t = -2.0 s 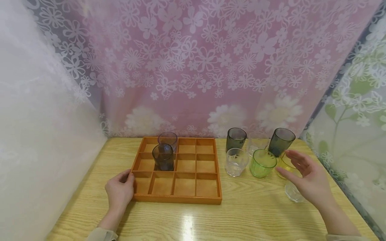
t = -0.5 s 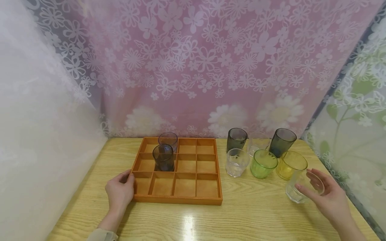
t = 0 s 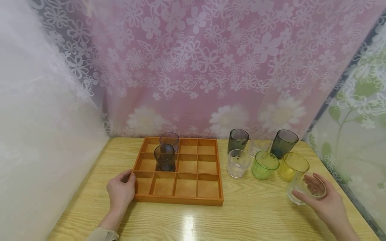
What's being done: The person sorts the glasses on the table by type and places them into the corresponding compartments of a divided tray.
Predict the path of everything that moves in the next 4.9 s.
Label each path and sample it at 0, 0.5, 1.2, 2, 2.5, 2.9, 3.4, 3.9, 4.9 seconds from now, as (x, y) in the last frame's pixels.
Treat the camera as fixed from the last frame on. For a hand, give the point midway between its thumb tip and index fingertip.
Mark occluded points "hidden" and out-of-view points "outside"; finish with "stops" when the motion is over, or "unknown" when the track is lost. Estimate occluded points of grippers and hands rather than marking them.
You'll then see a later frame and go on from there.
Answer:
clear faceted glass: (306, 189) (306, 190) (302, 188) (279, 187) (257, 181) (238, 177) (220, 176) (206, 176) (174, 172)
right hand: (308, 180) (305, 182) (300, 179) (274, 179) (253, 177) (235, 176) (218, 176) (204, 178) (172, 174)

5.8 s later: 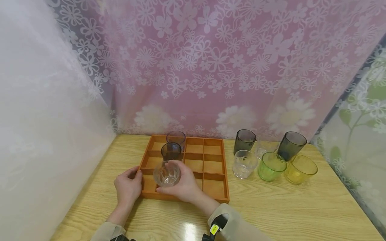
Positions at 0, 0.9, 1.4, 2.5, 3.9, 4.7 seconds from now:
right hand: (167, 176) (168, 178) (173, 176) (211, 172) (255, 175) (251, 166)

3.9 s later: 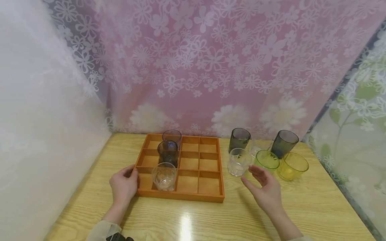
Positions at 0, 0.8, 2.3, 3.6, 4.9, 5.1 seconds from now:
pale pink glass: (239, 162) (239, 162) (237, 160) (206, 167) (189, 175) (189, 176)
right hand: (249, 172) (245, 164) (237, 156) (204, 165) (189, 173) (189, 175)

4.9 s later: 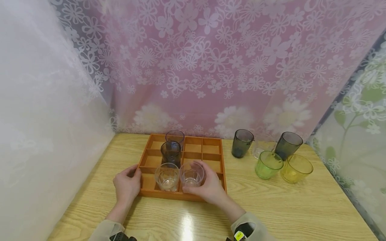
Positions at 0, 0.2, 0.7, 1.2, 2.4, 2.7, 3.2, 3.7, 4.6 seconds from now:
right hand: (192, 174) (192, 176) (193, 177) (194, 176) (209, 179) (222, 178) (239, 179) (251, 181) (271, 183)

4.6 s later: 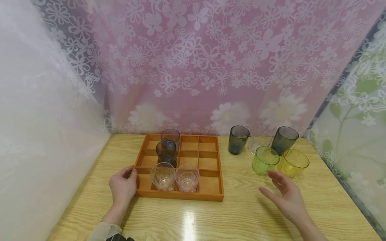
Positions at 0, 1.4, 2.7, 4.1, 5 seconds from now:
green glass: (265, 161) (265, 160) (259, 159) (207, 141) (194, 135)
right hand: (267, 179) (273, 161) (262, 155) (210, 136) (197, 132)

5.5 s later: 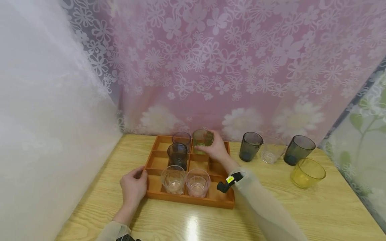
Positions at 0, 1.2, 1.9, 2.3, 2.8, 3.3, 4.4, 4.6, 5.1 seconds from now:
right hand: (205, 137) (214, 144) (230, 152) (241, 155) (260, 160) (280, 164) (317, 165) (317, 166) (313, 167)

